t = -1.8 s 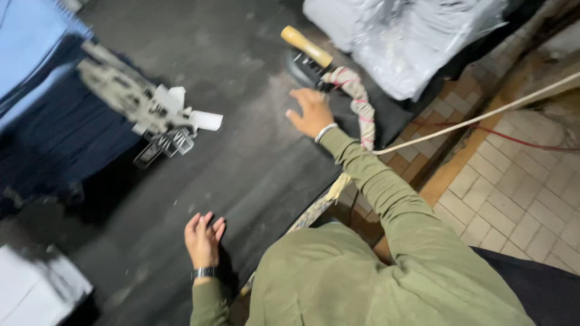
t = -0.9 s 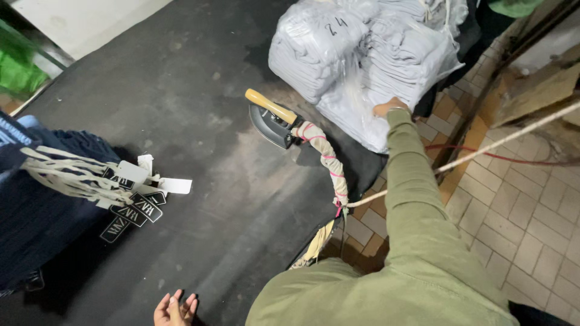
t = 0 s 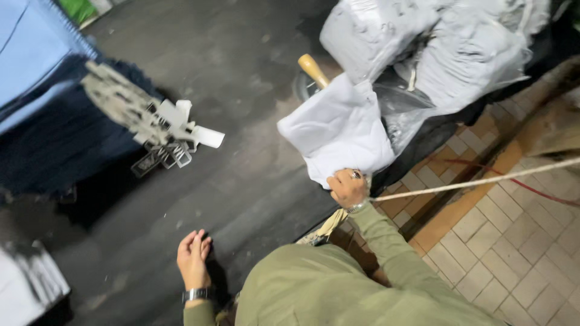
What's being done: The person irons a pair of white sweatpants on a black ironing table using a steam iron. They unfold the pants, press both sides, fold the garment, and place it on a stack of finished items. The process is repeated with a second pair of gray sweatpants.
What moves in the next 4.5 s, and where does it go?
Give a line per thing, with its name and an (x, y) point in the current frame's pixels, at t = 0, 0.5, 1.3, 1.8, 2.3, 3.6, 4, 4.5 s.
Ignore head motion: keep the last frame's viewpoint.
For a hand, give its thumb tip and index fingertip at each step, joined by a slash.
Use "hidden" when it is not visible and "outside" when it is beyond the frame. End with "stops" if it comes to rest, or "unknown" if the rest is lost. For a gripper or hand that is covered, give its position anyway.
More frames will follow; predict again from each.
light gray drawstring sweatpants: (337, 131) (337, 130) (284, 174) (280, 175) (281, 174) (213, 208) (146, 227) (103, 241)
left hand: (196, 236)/(195, 232) (201, 228)/(203, 224) (208, 221)/(208, 217) (195, 225)/(196, 220) (191, 230)/(193, 225) (211, 284)/(203, 234) (138, 291)/(125, 257) outside
right hand: (332, 184)/(328, 180) (345, 139)/(374, 112) (330, 118)/(342, 105) (374, 51)/(369, 61) (384, 98)/(380, 90) (244, 282)/(216, 254) (239, 233)/(232, 217) (265, 185)/(252, 191)

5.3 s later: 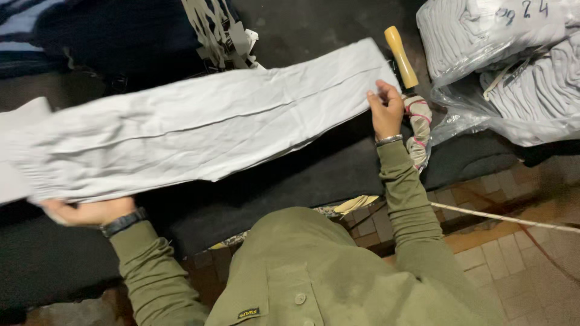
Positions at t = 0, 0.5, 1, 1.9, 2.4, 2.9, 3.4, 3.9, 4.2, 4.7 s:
light gray drawstring sweatpants: (208, 127) (229, 133) (231, 133) (239, 151) (242, 150) (252, 147) (163, 104) (237, 132) (225, 139) (221, 140)
left hand: (42, 200)/(43, 161) (213, 182)/(203, 173) (213, 172)/(203, 175) (211, 193)/(202, 190) (207, 190)/(200, 193) (168, 180)/(164, 185) outside (212, 183)/(208, 184) (211, 186)/(208, 187) (210, 187)/(207, 187)
right hand: (371, 93)/(378, 81) (401, 75)/(411, 49) (378, 89)/(403, 63) (375, 143)/(392, 148) (386, 140)/(397, 139) (408, 110)/(412, 104) (369, 62)/(362, 54) (377, 110)/(375, 100) (336, 102)/(341, 84) (341, 90)/(350, 67)

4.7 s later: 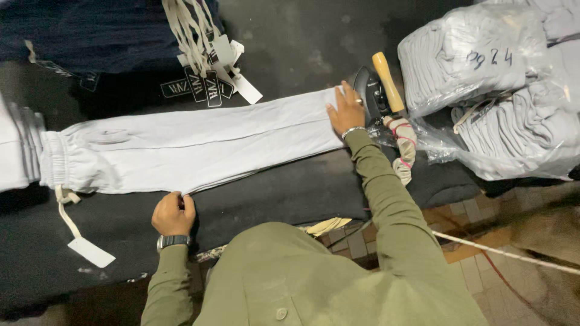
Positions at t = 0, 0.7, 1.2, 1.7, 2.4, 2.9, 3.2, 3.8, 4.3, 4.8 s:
light gray drawstring sweatpants: (199, 147) (200, 148) (202, 147) (200, 147) (206, 143) (207, 141) (209, 136) (214, 133) (214, 135) (206, 150)
steam iron with wooden handle: (374, 92) (374, 92) (376, 83) (341, 104) (274, 122) (228, 127) (228, 174) (277, 121) (207, 133) (172, 138)
left hand: (184, 194)/(181, 194) (186, 196)/(183, 196) (192, 195)/(189, 194) (193, 194)/(191, 194) (195, 194)/(193, 197) (195, 187)/(191, 185) (193, 189)/(190, 186) (87, 158)/(62, 158) (76, 176)/(43, 172) (90, 140)/(70, 133)
right hand: (325, 108)/(335, 86) (346, 95)/(363, 81) (384, 83)/(402, 77) (348, 98)/(363, 89) (293, 121)/(297, 111) (252, 120)/(251, 108) (257, 159)/(249, 152) (294, 109)/(302, 95) (242, 123)/(249, 112) (214, 123)/(219, 112)

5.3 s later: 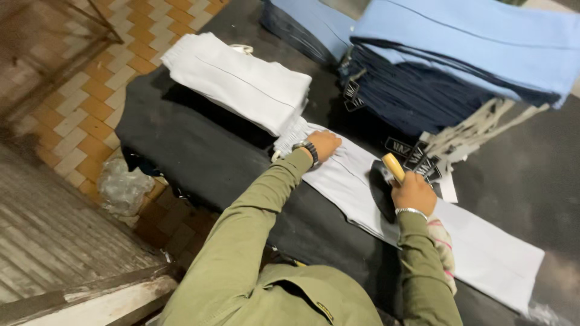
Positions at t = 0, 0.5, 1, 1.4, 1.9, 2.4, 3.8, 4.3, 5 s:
light gray drawstring sweatpants: (372, 204) (372, 205) (380, 214) (411, 214) (388, 201) (371, 195) (399, 160) (397, 206) (384, 200)
steam iron with wooden handle: (387, 184) (390, 190) (395, 199) (340, 168) (309, 170) (498, 256) (574, 257) stops
left hand: (338, 151)/(340, 145) (346, 149)/(338, 143) (330, 152)/(330, 141) (290, 174)/(290, 157) (278, 160)/(272, 141) (254, 158)/(250, 150) (289, 128)/(295, 129) (274, 136)/(267, 130) (274, 134)/(271, 127)
right hand: (392, 180)/(406, 180) (399, 184)/(411, 188) (407, 205)/(415, 193) (348, 174)/(358, 167) (321, 178)/(326, 170) (500, 254)/(522, 255) (565, 280)/(579, 277) (507, 276)/(520, 278) (507, 290)/(518, 301)

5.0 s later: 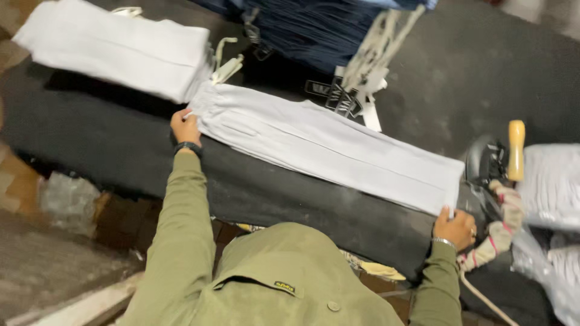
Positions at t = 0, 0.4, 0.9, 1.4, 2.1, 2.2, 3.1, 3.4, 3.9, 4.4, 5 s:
steam iron with wooden handle: (491, 163) (491, 163) (491, 163) (481, 164) (419, 182) (430, 181) (357, 141) (321, 124) (314, 113) (230, 128) (418, 174)
left hand: (194, 103)/(189, 96) (208, 116)/(185, 101) (313, 183)/(313, 158) (306, 180)/(307, 164) (303, 179)/(305, 165) (294, 175)/(295, 159) (259, 159)/(257, 148) (206, 114)/(190, 106) (202, 117)/(196, 109) (198, 110)/(193, 114) (194, 117)/(186, 117)
right hand: (446, 202)/(455, 210) (458, 205)/(470, 206) (414, 174)/(430, 156) (486, 162)/(507, 164) (419, 186)/(436, 180) (435, 184)/(452, 180) (364, 146)/(371, 136) (330, 131)/(335, 120) (320, 119)/(328, 108) (236, 134)/(238, 120) (417, 174)/(434, 169)

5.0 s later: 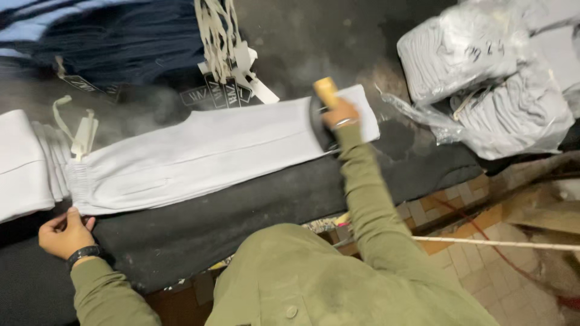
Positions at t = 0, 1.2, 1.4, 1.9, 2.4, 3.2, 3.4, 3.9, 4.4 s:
light gray drawstring sweatpants: (222, 152) (224, 148) (225, 147) (164, 140) (160, 163) (148, 168) (154, 167) (155, 167) (161, 164)
steam iron with wooden handle: (324, 114) (335, 59) stops
left hand: (72, 202)/(63, 208) (247, 187)/(239, 171) (248, 187)/(242, 172) (143, 151)/(124, 144) (116, 198)/(111, 195) (93, 193)/(70, 191) (94, 204)/(78, 200) (106, 198)/(88, 201) (96, 198)/(84, 199)
right hand: (323, 115)/(333, 101) (341, 126)/(359, 116) (350, 117)/(371, 116) (225, 176)/(232, 148) (247, 174)/(238, 160) (198, 136)/(201, 108) (201, 123)/(205, 104) (207, 133)/(207, 104) (249, 174)/(235, 161)

